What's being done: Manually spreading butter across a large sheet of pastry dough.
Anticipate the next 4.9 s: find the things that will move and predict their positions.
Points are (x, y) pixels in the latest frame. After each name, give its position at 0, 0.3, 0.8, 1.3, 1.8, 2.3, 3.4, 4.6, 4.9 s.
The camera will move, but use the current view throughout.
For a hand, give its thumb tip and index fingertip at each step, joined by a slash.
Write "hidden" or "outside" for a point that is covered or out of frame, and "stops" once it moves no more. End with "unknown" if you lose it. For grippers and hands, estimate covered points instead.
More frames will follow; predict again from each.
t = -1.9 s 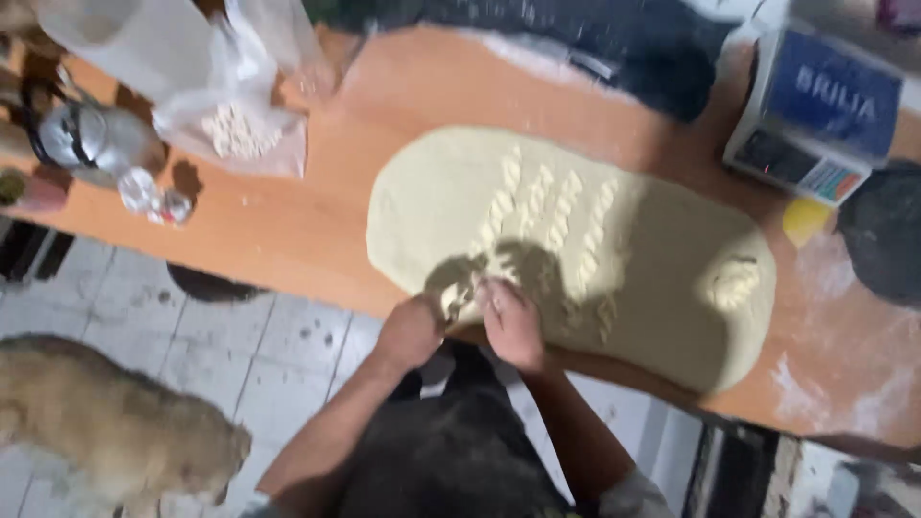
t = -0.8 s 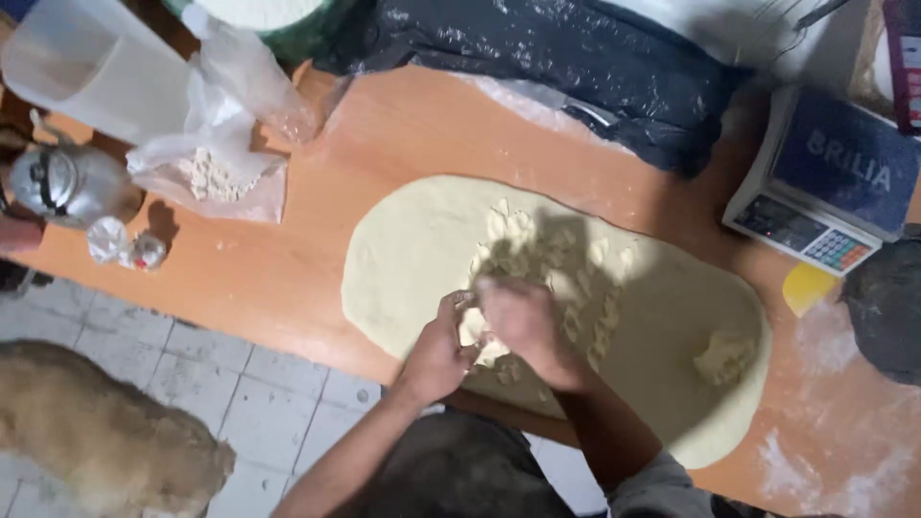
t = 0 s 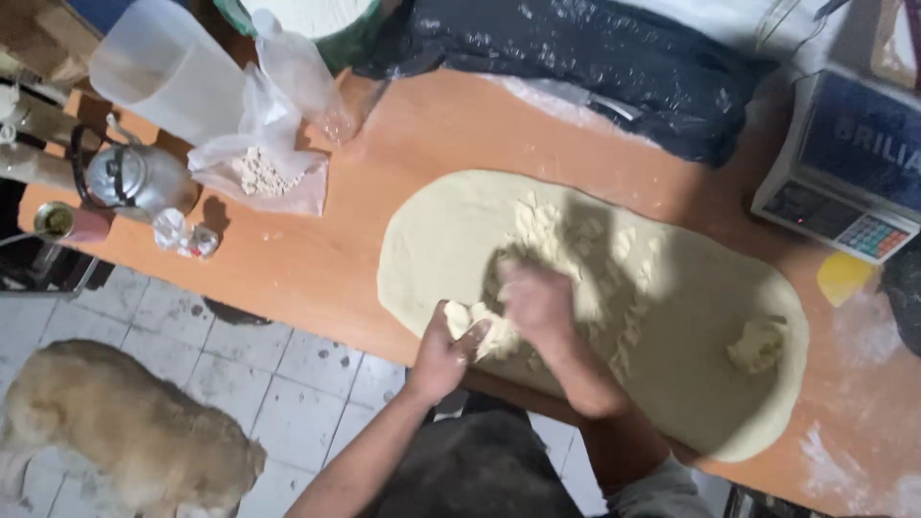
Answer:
pale yellow lump of butter: (475, 327) (442, 334) (442, 290) (465, 314) (459, 350) (437, 339) (455, 336) (538, 332) (558, 315)
left hand: (477, 329)/(468, 308) (449, 327)/(443, 312) (458, 304)/(437, 281) (458, 327)/(456, 322) (466, 327)/(453, 301) (442, 344)/(433, 306) (467, 347)/(462, 320) (547, 339)/(542, 306) (570, 317)/(539, 271)
right hand: (513, 273)/(505, 270) (520, 260)/(536, 227) (566, 241)/(555, 254) (464, 273)/(474, 264) (452, 292)/(470, 297) (503, 267)/(513, 234) (473, 300)/(480, 305) (741, 189)/(749, 169) (600, 246)/(615, 238)

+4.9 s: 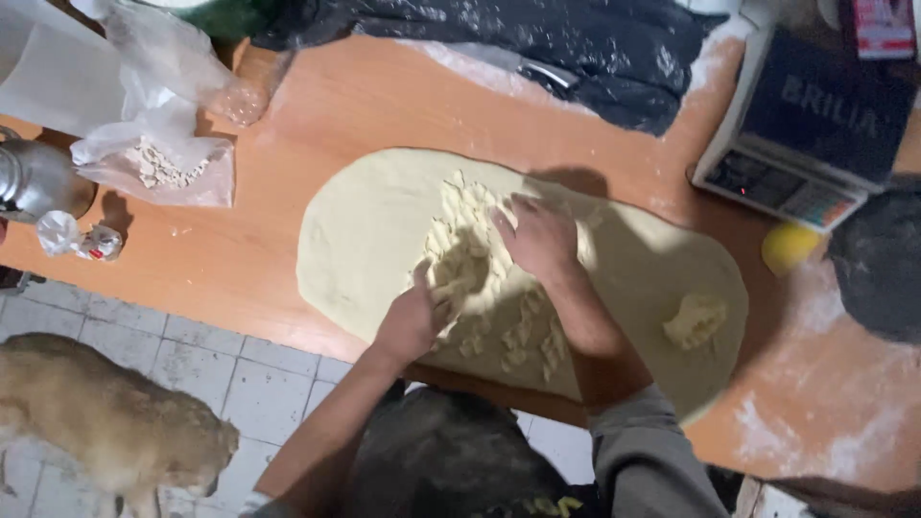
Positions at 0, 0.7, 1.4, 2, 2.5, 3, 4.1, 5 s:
pale yellow lump of butter: (443, 314) (434, 319) (404, 307) (418, 329) (448, 347) (430, 328) (413, 342) (509, 361)
left hand: (454, 315)/(424, 270) (439, 317)/(421, 266) (413, 312)/(406, 289) (418, 327)/(415, 308) (446, 347)/(443, 346) (428, 313)/(419, 314) (419, 352)/(414, 344) (516, 359)/(503, 337)
right hand: (488, 237)/(507, 227) (483, 270)/(496, 242) (477, 255)/(489, 214) (553, 210)/(578, 180) (451, 308)/(459, 299) (466, 310)/(486, 277) (447, 332)/(459, 328) (677, 240)/(677, 222)

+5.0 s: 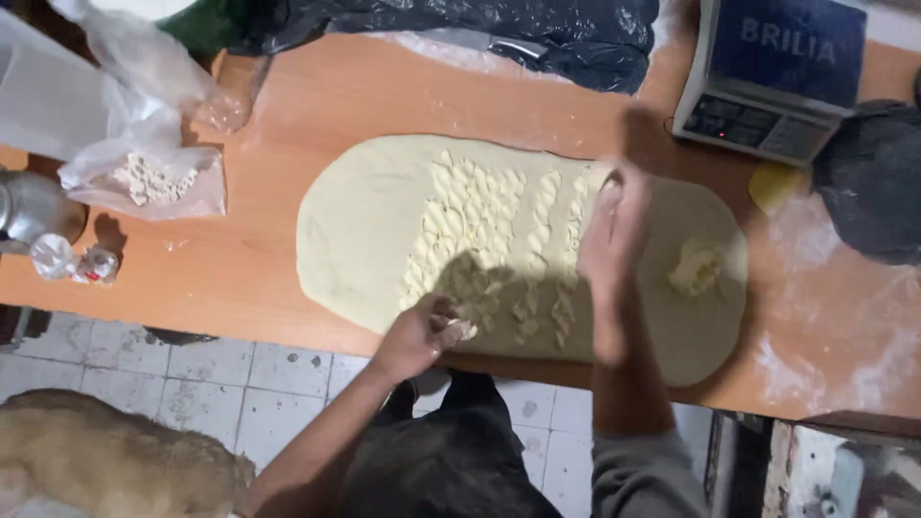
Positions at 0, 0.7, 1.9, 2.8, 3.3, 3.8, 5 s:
pale yellow lump of butter: (696, 268) (696, 268) (532, 303) (407, 337) (438, 310) (437, 328) (429, 315)
left hand: (462, 325)/(452, 306) (492, 239)/(457, 186) (543, 347)/(529, 300) (426, 329)/(401, 309) (448, 328)/(438, 296) (438, 310)/(433, 307) (421, 311)/(411, 284)
right hand: (608, 184)/(607, 165) (522, 190)/(517, 203) (527, 301)/(533, 283) (552, 172)/(588, 120) (452, 268)/(459, 255) (494, 247)/(503, 227) (605, 202)/(621, 180)

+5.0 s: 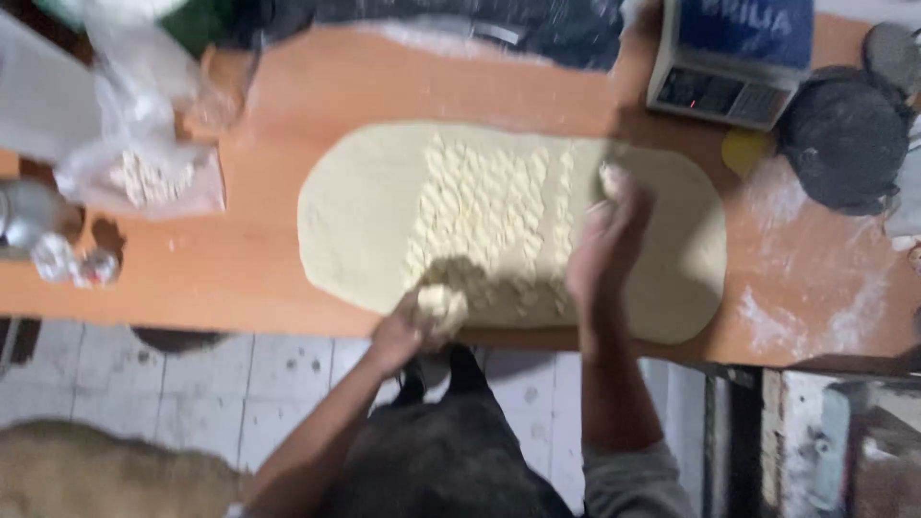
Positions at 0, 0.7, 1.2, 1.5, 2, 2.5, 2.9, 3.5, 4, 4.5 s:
pale yellow lump of butter: (440, 309) (473, 275) (429, 322) (496, 314) (497, 316) (528, 269) (501, 258) (480, 270) (513, 289) (506, 302)
left hand: (429, 310)/(418, 285) (471, 284)/(459, 255) (427, 329)/(408, 302) (494, 322)/(483, 289) (489, 309)/(481, 292) (524, 259)/(496, 224) (493, 237)/(508, 246) (470, 254)/(457, 272) (518, 287)/(501, 290) (501, 321)/(488, 318)
right hand: (603, 197)/(617, 177) (547, 248)/(545, 233) (497, 311)/(506, 286) (515, 309)/(516, 293) (566, 180)/(595, 146) (561, 204)/(557, 209) (538, 211)/(550, 191) (541, 221)/(565, 171) (569, 229)/(562, 234) (525, 286)/(534, 294)

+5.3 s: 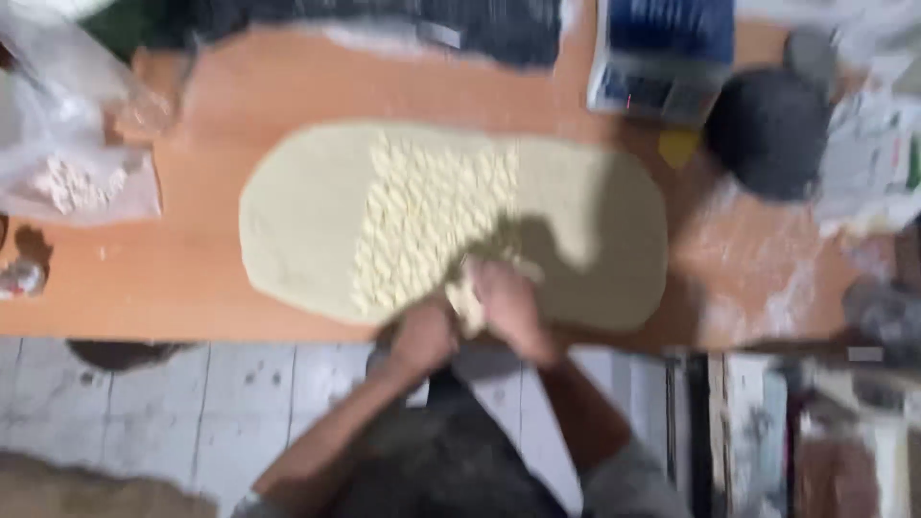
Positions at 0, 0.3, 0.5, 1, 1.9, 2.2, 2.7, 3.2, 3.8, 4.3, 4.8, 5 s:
pale yellow lump of butter: (465, 298) (447, 304) (438, 326) (480, 323) (439, 332) (421, 330) (420, 298) (433, 297) (402, 297) hidden hidden hidden
left hand: (454, 327)/(449, 317) (451, 306)/(431, 324) (436, 332)/(427, 297) (471, 328)/(466, 280) (449, 338)/(437, 308) (423, 318)/(415, 307) (422, 302)/(425, 305) (439, 286)/(436, 290) (395, 282)/(404, 298) (425, 281)/(427, 279) (445, 268)/(430, 236) (471, 213)/(448, 174)
right hand: (477, 264)/(488, 283) (606, 237)/(586, 230) (495, 310)/(517, 266) (518, 273)/(520, 283) (495, 279)/(491, 274) (472, 293)/(483, 257) (545, 190)/(541, 181) (439, 254)/(446, 258) (446, 228)/(468, 233) (542, 128)/(550, 102) (511, 204)/(519, 194) (523, 294)/(525, 290)

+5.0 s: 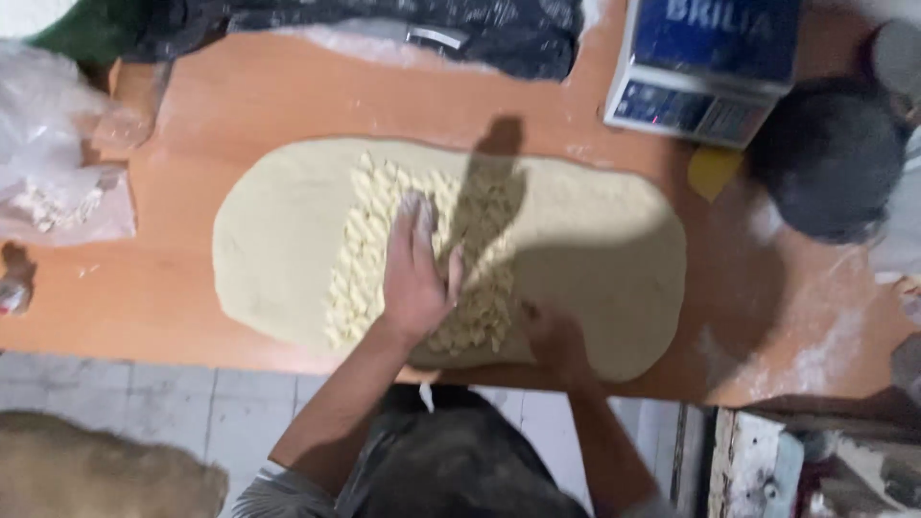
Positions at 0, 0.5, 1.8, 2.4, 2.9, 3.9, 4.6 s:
left hand: (453, 247)/(422, 204) (458, 300)/(448, 276) (339, 323)/(368, 307) (358, 241)/(362, 183) (375, 180)/(361, 126) (367, 186)/(359, 133) (391, 159)/(393, 106)
right hand: (524, 314)/(527, 305) (540, 321)/(543, 314) (498, 281)/(499, 283) (430, 153)/(432, 156) (507, 166)/(504, 161) (465, 136)/(468, 128) (388, 115)/(399, 121)

